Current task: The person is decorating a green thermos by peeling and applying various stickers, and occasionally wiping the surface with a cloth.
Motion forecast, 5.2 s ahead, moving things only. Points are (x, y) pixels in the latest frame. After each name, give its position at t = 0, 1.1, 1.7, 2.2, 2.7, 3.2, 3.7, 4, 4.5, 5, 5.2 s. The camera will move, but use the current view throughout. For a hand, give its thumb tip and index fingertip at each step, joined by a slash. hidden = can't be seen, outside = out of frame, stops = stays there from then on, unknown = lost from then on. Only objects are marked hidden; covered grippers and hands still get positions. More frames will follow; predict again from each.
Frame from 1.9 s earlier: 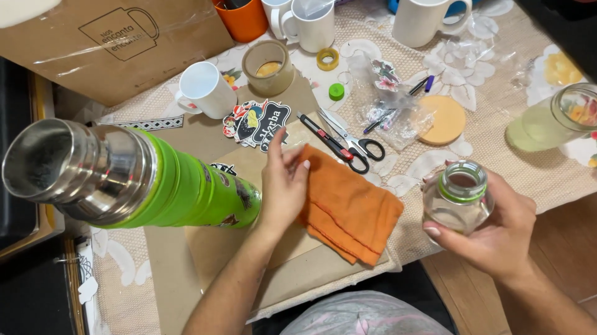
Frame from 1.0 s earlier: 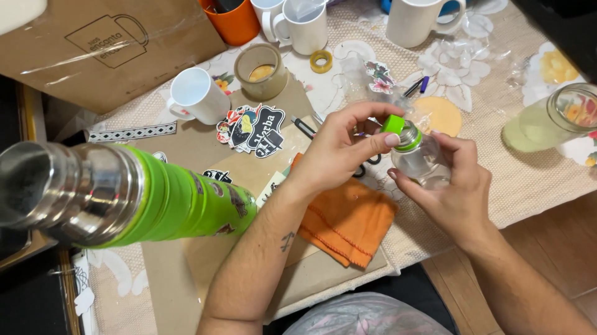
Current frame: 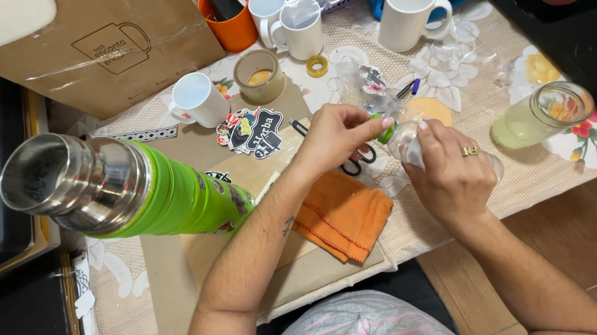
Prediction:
green thermos: (154, 192) (154, 192) (154, 192) (161, 187) (168, 200) (223, 222) (223, 226) (228, 224) stops
clear plastic bottle: (431, 151) (391, 237) (402, 35) (378, 53) stops
green bottle cap: (383, 128) (350, 209) hidden hidden (355, 16) hidden hidden hidden hidden hidden hidden
orange cloth: (343, 214) (343, 214) (343, 214) (318, 211) (301, 216) (201, 247) (202, 212) (231, 214) (238, 202) (239, 219) (246, 223)
left hand: (392, 120)/(380, 138) (383, 201)/(389, 140) (231, 331)/(193, 326) (184, 248)/(140, 177) (156, 225)/(172, 175) (192, 216)/(231, 192) (199, 205)/(229, 200) (204, 201)/(236, 198) (205, 197)/(238, 195) stops
right hand: (409, 139)/(423, 126) (395, 258)/(347, 195) (384, 38)/(414, 7) (315, 168)/(318, 166) (323, 196)/(337, 197) (222, 265)/(211, 246) (212, 227)/(200, 225) (228, 243)/(217, 242) (231, 211)/(215, 214) (231, 231)/(217, 234) (226, 214)/(214, 214)

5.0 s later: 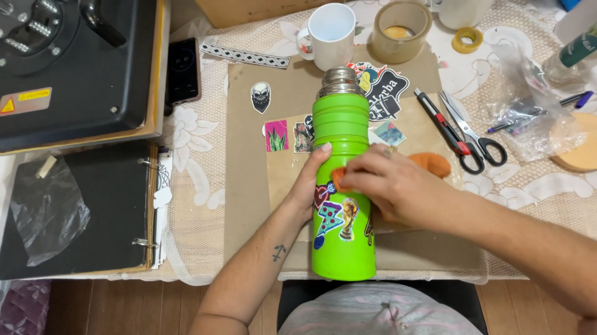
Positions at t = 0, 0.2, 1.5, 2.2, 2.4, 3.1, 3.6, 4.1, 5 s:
orange cloth: (392, 177) (398, 185) (401, 199) (414, 204) (414, 203) (413, 214) (400, 194) (403, 205) (401, 207)
right hand: (355, 186)/(340, 183) (351, 167)/(339, 163) (362, 166)/(352, 161) (364, 190)/(354, 185) (364, 169)/(354, 163) (367, 197)/(357, 195) (357, 174)/(348, 171) (360, 194)/(348, 193) (364, 165)/(354, 160)

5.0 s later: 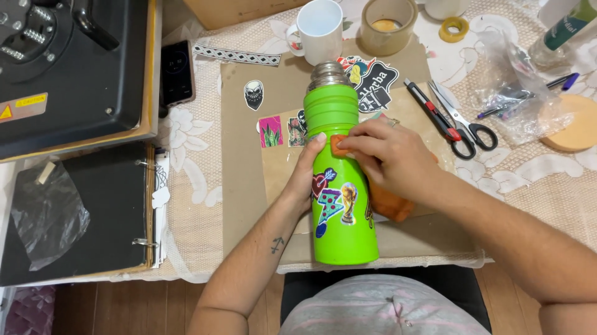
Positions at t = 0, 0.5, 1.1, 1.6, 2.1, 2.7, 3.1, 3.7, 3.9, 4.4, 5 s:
green thermos: (338, 166) (336, 166) (338, 169) (330, 164) (227, 154) (274, 123) (267, 128) stops
orange cloth: (386, 188) (388, 200) (391, 166) (370, 200) (517, 128) (489, 113) stops
man-in-black-hat sticker: (301, 120) (301, 120) (301, 120) (301, 120) (301, 120) (330, 118) (350, 117) (406, 147) (399, 146) (394, 151) (394, 154)
left hand: (329, 130)/(339, 140) (325, 130)/(346, 144) (323, 143)/(348, 148) (305, 151)/(338, 138) (280, 154)/(307, 120) (257, 178)/(265, 117) (258, 194)/(260, 123) (382, 159)/(389, 132) (378, 158)/(380, 135) (375, 160)/(376, 140) (375, 160)/(374, 142)
right hand: (353, 153)/(343, 149) (357, 158)/(348, 152) (356, 164)/(343, 165) (363, 195)/(344, 192) (433, 86)/(431, 62) (318, 117)/(311, 107) (358, 112)/(359, 102) (390, 148)/(390, 135) (390, 146)/(390, 136) (394, 142)/(386, 141) (395, 148)/(384, 145)

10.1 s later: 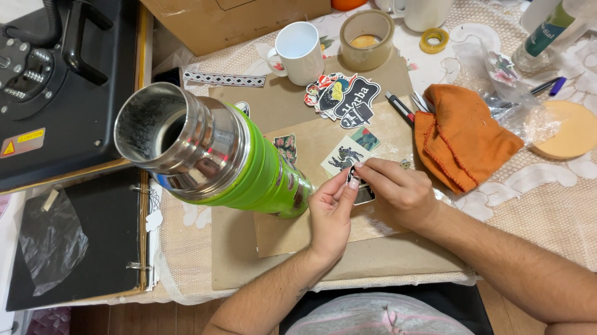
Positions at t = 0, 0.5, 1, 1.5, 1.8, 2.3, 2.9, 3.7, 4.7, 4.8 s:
man-in-black-hat sticker: (361, 187) (361, 187) (368, 188) (375, 131) (365, 134) (358, 143) (356, 146) (353, 149) (406, 150) (412, 151)
left hand: (354, 182)/(351, 165) (354, 184)/(351, 167) (360, 181)/(355, 168) (375, 122)/(376, 109) (368, 126)/(374, 112) (362, 135)/(365, 119) (367, 137)/(372, 123) (363, 144)/(382, 140) (396, 174)/(406, 174) (397, 177)/(409, 177)
right hand: (365, 173)/(357, 171) (365, 169)/(358, 169) (374, 170)/(370, 168) (409, 114)/(395, 116) (397, 125)/(382, 132) (394, 133)/(379, 132) (387, 137)/(391, 128) (386, 150)/(388, 139) (428, 90)/(426, 89) (441, 74)/(438, 71)

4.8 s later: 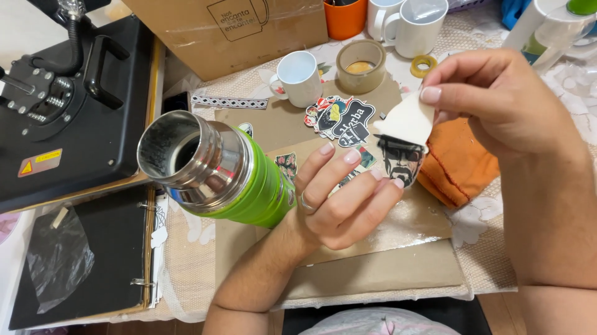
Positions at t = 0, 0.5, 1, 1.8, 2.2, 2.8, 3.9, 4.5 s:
green thermos: (238, 180) (238, 180) (238, 180) (242, 182) (251, 148) (244, 140) stops
man-in-black-hat sticker: (401, 161) (417, 152) (402, 163) (324, 240) (285, 197) (273, 173) stops
white sticker backing paper: (407, 119) (446, 68) (415, 98) stops
left hand: (386, 183)/(398, 183) (388, 169)/(379, 153) (371, 219)/(365, 186) (259, 228)/(209, 165) (257, 173)/(231, 120) (232, 144)/(220, 107) (242, 146)/(223, 108) (238, 147)/(220, 110)
right hand: (425, 93)/(422, 91) (450, 49)/(463, 38) (420, 222)/(390, 177) (339, 244)/(337, 235) (296, 199)/(296, 198) (284, 177)/(284, 173) (279, 167)/(296, 173) (282, 187)/(308, 169)

